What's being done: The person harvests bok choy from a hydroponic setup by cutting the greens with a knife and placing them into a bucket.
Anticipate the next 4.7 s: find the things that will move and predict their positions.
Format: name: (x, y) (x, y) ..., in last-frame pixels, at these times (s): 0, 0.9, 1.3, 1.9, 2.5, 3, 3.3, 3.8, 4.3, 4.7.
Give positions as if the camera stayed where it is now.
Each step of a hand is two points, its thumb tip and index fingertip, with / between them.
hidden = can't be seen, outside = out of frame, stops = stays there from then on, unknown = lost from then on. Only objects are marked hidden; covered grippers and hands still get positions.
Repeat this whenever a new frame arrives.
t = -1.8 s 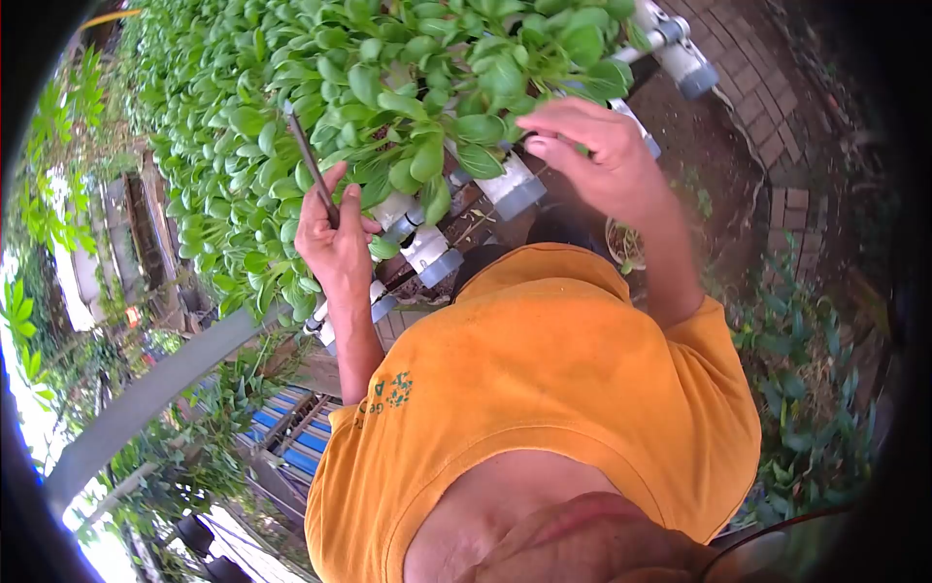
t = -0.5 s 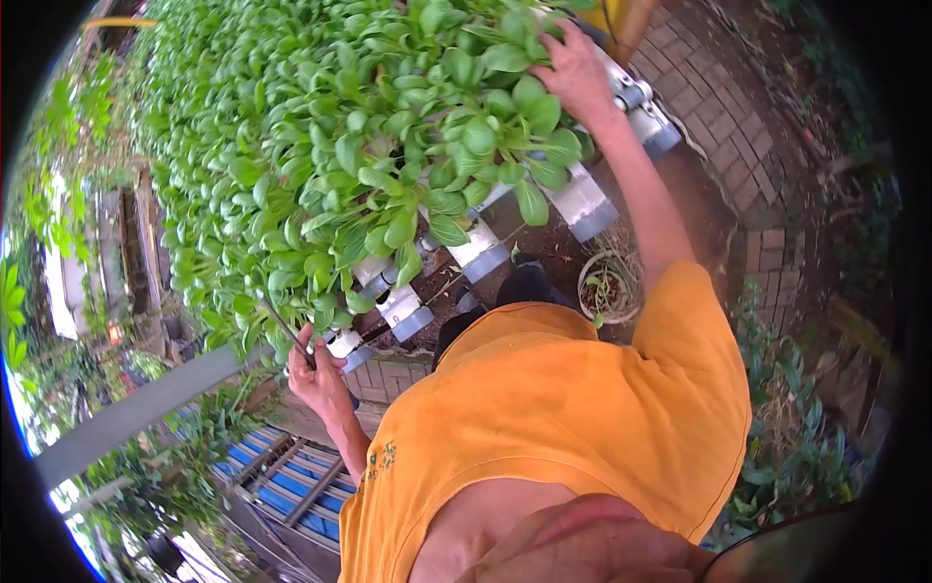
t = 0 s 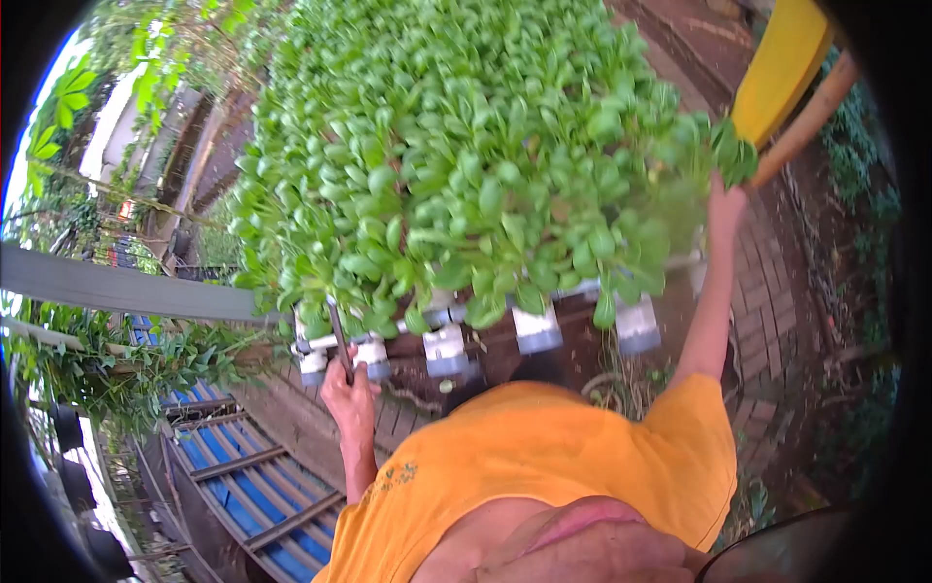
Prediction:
knife with blue handle: (342, 347) (344, 358) (320, 399) (312, 394) (303, 378) (367, 306) (406, 309) (451, 327) (529, 320) (553, 285)
left hand: (361, 364)/(355, 351) (359, 375)/(355, 360) (338, 410)/(332, 399) (327, 408)/(322, 397) (322, 384)/(318, 373) (384, 324)/(386, 306) (420, 332)/(420, 316) (480, 357)/(481, 340) (466, 322)/(456, 296) (402, 310)/(400, 291)
right hand: (711, 168)/(718, 175) (467, 189)/(468, 134) (482, 174)/(498, 137) (361, 131)/(379, 98) (357, 256)/(357, 224) (423, 346)/(420, 315) (440, 374)/(446, 360) (454, 392)/(442, 355) (509, 352)/(498, 348) (531, 329)/(539, 327)

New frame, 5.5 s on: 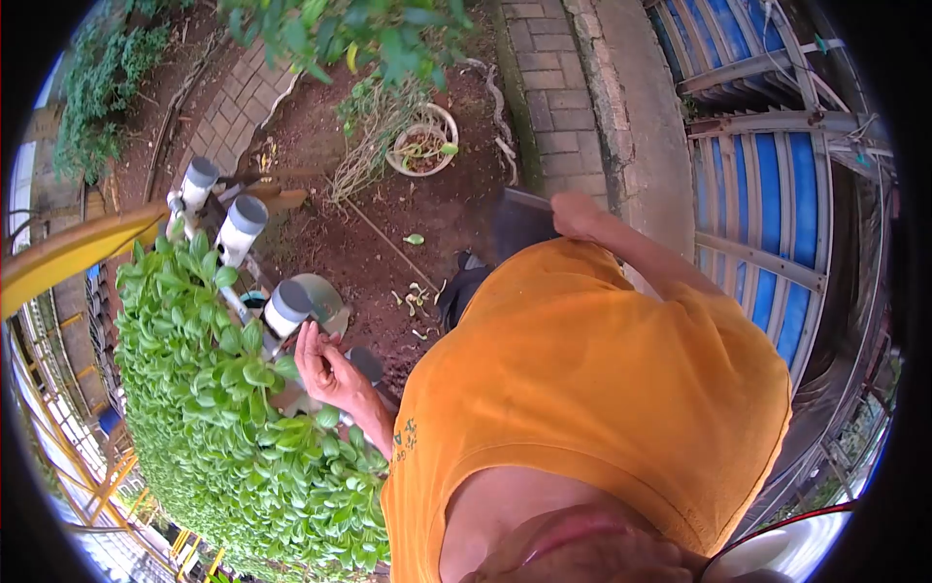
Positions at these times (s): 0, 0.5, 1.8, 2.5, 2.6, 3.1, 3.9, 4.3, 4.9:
knife with blue handle: (539, 204) (670, 138) outside outside outside outside (131, 84) (104, 157) hidden
left hand: (321, 342)/(314, 325) (545, 118)/(539, 110) outside outside outside outside (161, 127)/(166, 131) (143, 177)/(149, 176) (138, 250)/(141, 249)
right hand: (562, 218)/(562, 216) (678, 149)/(678, 151) outside outside outside outside (128, 79)/(132, 78) (103, 152)/(105, 150) (93, 238)/(95, 235)

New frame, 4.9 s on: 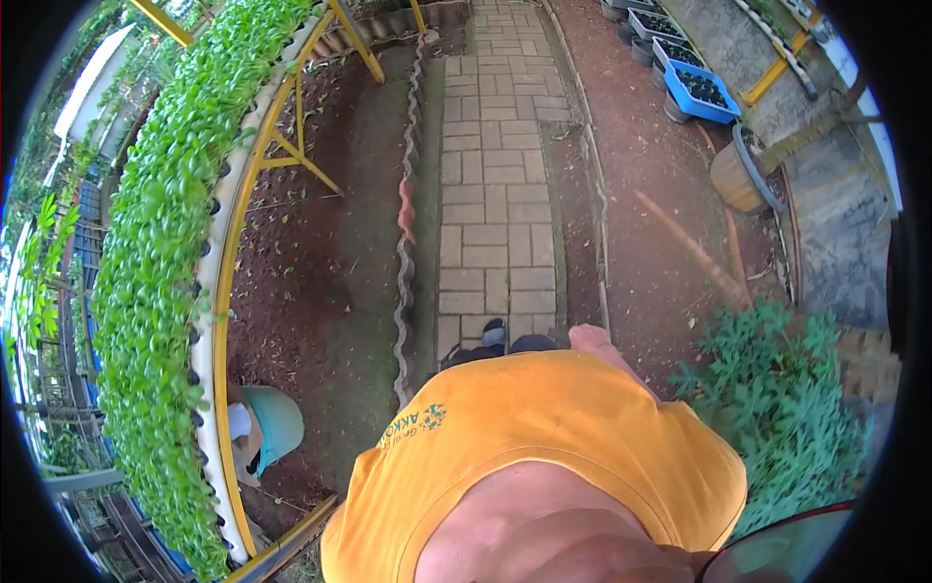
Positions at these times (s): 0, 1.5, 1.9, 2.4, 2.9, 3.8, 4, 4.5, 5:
knife with blue handle: hidden (533, 26) outside outside outside outside outside outside outside
left hand: (420, 401)/(417, 405) (436, 14)/(435, 18) (446, 16)/(445, 20) outside outside outside outside outside outside
right hand: (574, 342)/(577, 343) (538, 26)/(543, 30) outside outside outside outside outside outside outside

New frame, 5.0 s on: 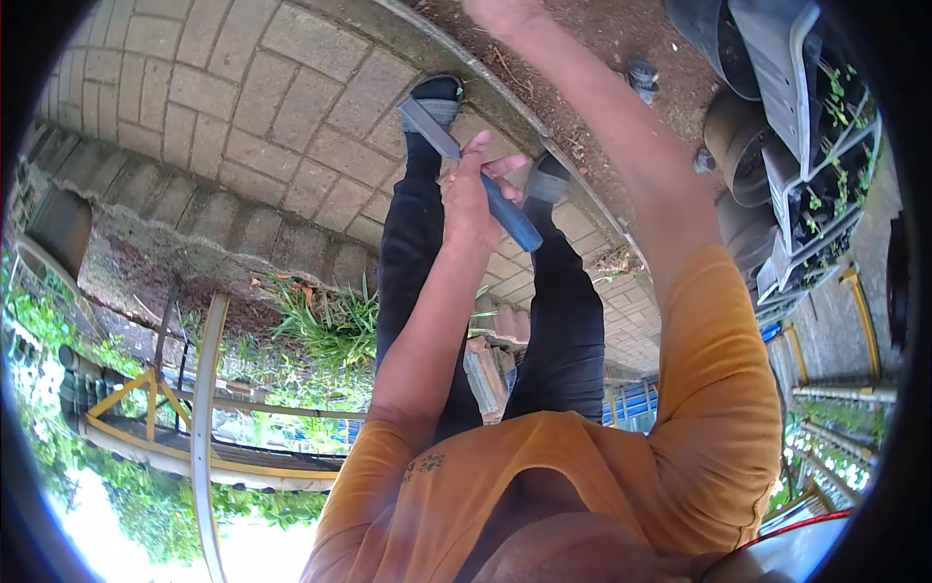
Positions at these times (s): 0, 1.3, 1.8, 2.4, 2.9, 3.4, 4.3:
knife with blue handle: (466, 169) (527, 195) (527, 195) (536, 196) (543, 201) (558, 203) (560, 205)
stack of black net cups: hidden (616, 117) (631, 131) (634, 166) (656, 186) (658, 214) (685, 178)
left hand: (480, 148)/(488, 134) (544, 179)/(544, 170) (545, 182)/(546, 172) (557, 185)/(553, 175) (564, 189)/(559, 181) (574, 194)/(571, 188) (575, 192)/(574, 188)
right hand: outside (655, 94)/(658, 94) (635, 102)/(646, 99) (626, 166)/(643, 171) (642, 178)/(657, 181) (670, 227)/(660, 237) (668, 189)/(687, 167)

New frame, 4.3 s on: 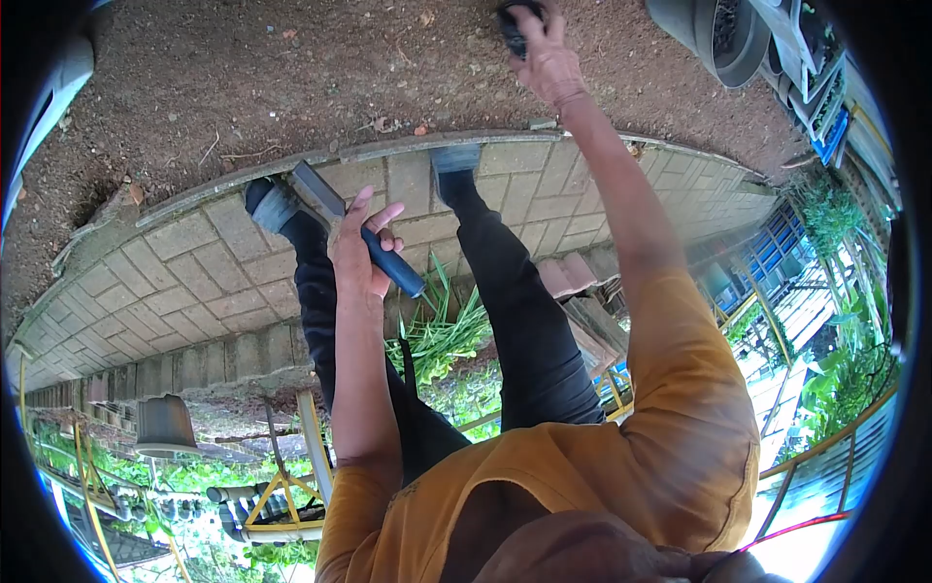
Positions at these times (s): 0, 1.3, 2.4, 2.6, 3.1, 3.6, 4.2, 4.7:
knife with blue handle: (357, 230) outside outside outside (208, 568) (178, 557) (157, 553) (156, 550)
stack of black net cups: (520, 25) hidden outside outside (214, 582) (178, 559) (156, 554) (154, 551)
left hand: (358, 204)/(369, 191) outside outside outside (214, 567)/(204, 569) (182, 556)/(172, 557) (162, 554)/(151, 550) (160, 551)/(149, 546)

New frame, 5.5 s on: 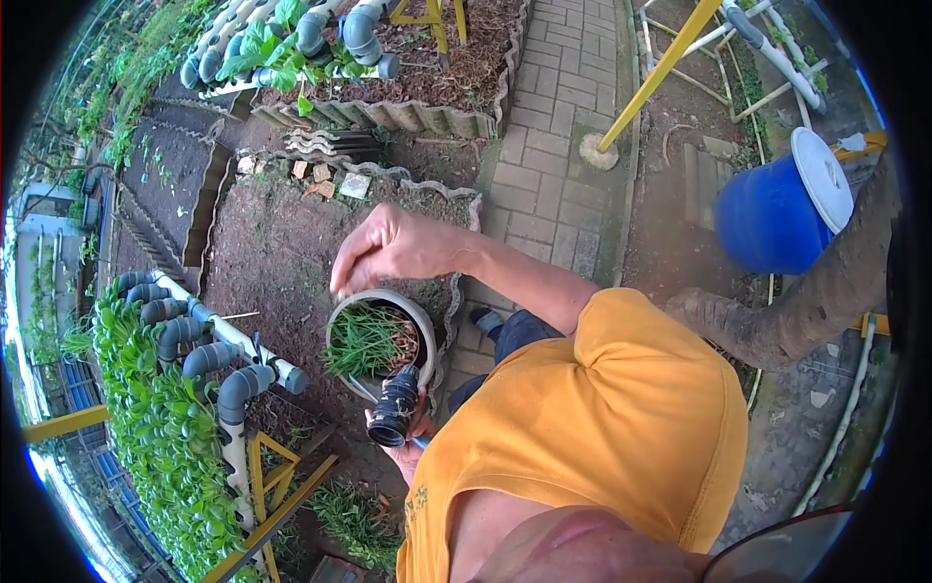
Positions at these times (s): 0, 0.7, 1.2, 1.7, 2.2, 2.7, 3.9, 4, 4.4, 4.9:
knife with blue handle: (373, 399) (371, 416) (376, 444) (412, 515) (420, 500) (396, 417) (392, 416) (395, 408) (396, 418) (416, 510)
stack of black net cups: (395, 407) (394, 421) (387, 446) (415, 510) (422, 496) (388, 407) (393, 350) (393, 350) (400, 355) (385, 429)
round beige bucket with greens: (379, 341) (379, 341) (379, 341) (379, 341) (379, 341) (379, 341) (379, 341) (388, 347) (382, 352) (364, 423)
left hand: (362, 398)/(391, 375) (361, 429)/(383, 398) (356, 446)/(375, 417) (398, 517)/(405, 492) (411, 503)/(409, 481) (374, 413)/(382, 403) (390, 408)/(384, 409) (391, 400)/(386, 403) (393, 411)/(391, 408) (426, 509)/(422, 499)
right hand: (355, 288)/(342, 291) (417, 280)/(425, 278) (455, 323)/(460, 319) (447, 353)/(451, 347) (413, 330)/(418, 325) (379, 385)/(366, 368) (361, 320)/(352, 305) (371, 300)/(369, 285) (367, 304)/(370, 294) (300, 363)/(296, 349)

